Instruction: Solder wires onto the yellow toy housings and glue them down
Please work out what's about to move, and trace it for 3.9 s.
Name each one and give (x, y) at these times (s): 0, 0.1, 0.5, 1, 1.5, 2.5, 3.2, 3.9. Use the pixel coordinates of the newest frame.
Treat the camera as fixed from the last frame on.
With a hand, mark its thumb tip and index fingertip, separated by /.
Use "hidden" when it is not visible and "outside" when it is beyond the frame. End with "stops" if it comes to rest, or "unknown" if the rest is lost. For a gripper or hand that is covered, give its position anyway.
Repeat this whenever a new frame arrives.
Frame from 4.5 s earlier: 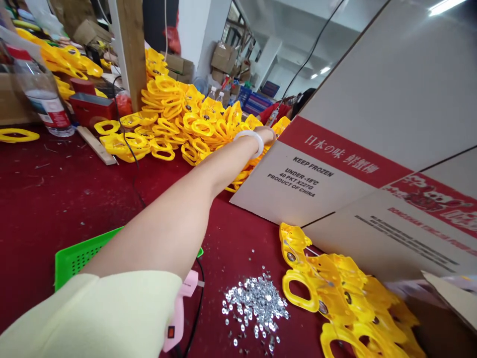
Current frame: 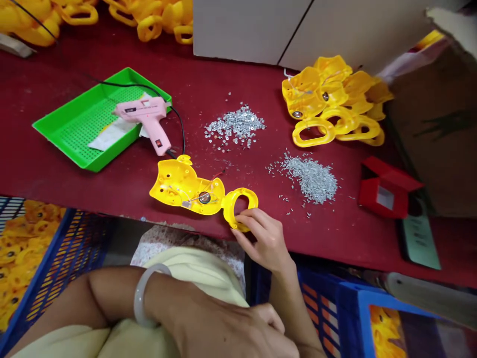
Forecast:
yellow toy housing with loop handle: (203, 196) (205, 198) (210, 202) (205, 202) (202, 197) (202, 195) (199, 196) (197, 195)
right hand: (237, 230)/(235, 223) (239, 232)/(236, 224) (240, 236)/(239, 229) (233, 214)/(231, 207) (213, 207)/(208, 203) (211, 206)/(208, 199) (210, 201)/(210, 199) (206, 199)/(205, 201)

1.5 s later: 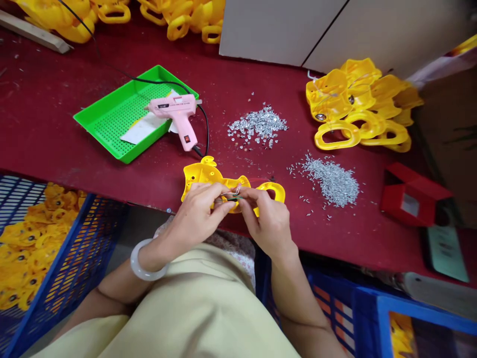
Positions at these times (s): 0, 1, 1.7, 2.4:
left hand: (232, 201)/(229, 203) (226, 198)/(227, 203) (221, 197)/(216, 197) (215, 207)/(218, 211)
right hand: (241, 201)/(237, 196) (240, 200)/(238, 193) (235, 196)/(234, 194) (231, 193)/(228, 195)

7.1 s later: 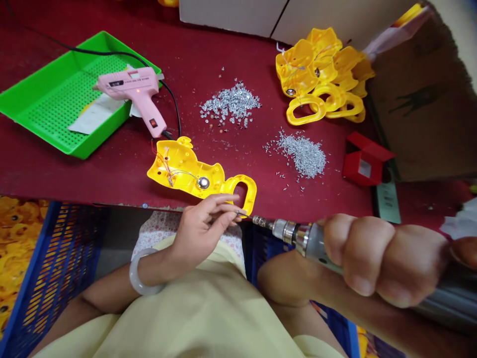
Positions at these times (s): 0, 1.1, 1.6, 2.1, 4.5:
yellow toy housing with loop handle: (201, 179) (219, 188) (222, 186) stops
gray electric screwdriver: (395, 271) (328, 184) (317, 142) (431, 247) (353, 257)
left hand: (233, 212)/(237, 201) (229, 201)/(235, 164) (225, 201)/(232, 164) (233, 143)/(233, 130) (230, 216)/(226, 216)
right hand: outside/(443, 278) (306, 170)/(293, 157) (269, 155)/(261, 141) outside/(455, 211) (382, 251)/(342, 257)

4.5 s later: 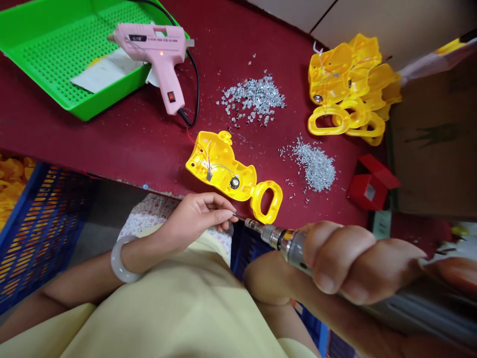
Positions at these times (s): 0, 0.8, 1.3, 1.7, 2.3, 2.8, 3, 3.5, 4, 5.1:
yellow toy housing with loop handle: (233, 177) (239, 177) (238, 177) (236, 179) (231, 186) (230, 188) (232, 189) stops
gray electric screwdriver: hidden (379, 219) (343, 204) hidden (439, 259) outside stops
left hand: (238, 214)/(232, 212) (233, 188)/(259, 167) (231, 183)/(251, 166) (232, 186)/(251, 169) (217, 190)/(220, 190) (215, 152)/(213, 153) (222, 153)/(221, 156) (224, 157)/(229, 157) (221, 159)/(228, 152) (236, 156)/(231, 161)

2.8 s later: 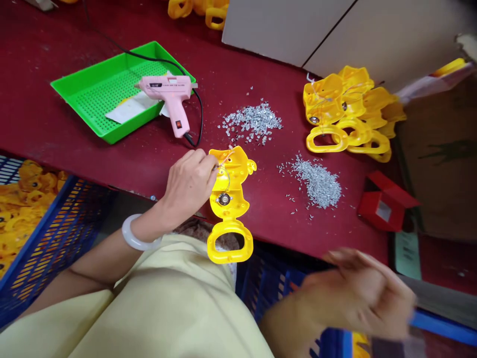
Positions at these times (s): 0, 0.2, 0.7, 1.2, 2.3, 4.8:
gray electric screwdriver: (443, 300) (443, 300) (443, 300) (443, 300) (443, 300) outside
left hand: (215, 168)/(214, 169) (219, 169)/(220, 172) (222, 172)/(227, 172) (220, 174)/(226, 168) (232, 171)/(229, 176) unknown
right hand: (350, 250)/(342, 246) (276, 199)/(273, 193) (242, 178)/(229, 165) (234, 178)/(232, 178) (245, 177)/(244, 181) outside

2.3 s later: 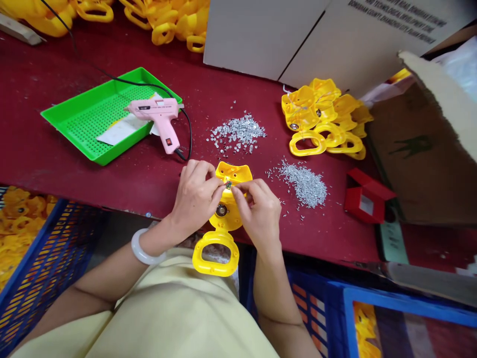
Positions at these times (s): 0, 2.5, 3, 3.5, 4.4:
gray electric screwdriver: (425, 279) (470, 245) (410, 225) (451, 238) (400, 158)
right hand: (235, 188)/(235, 192) (473, 242)/(449, 233) (394, 212)/(386, 205) (368, 205)/(375, 202) (339, 145)/(343, 148)

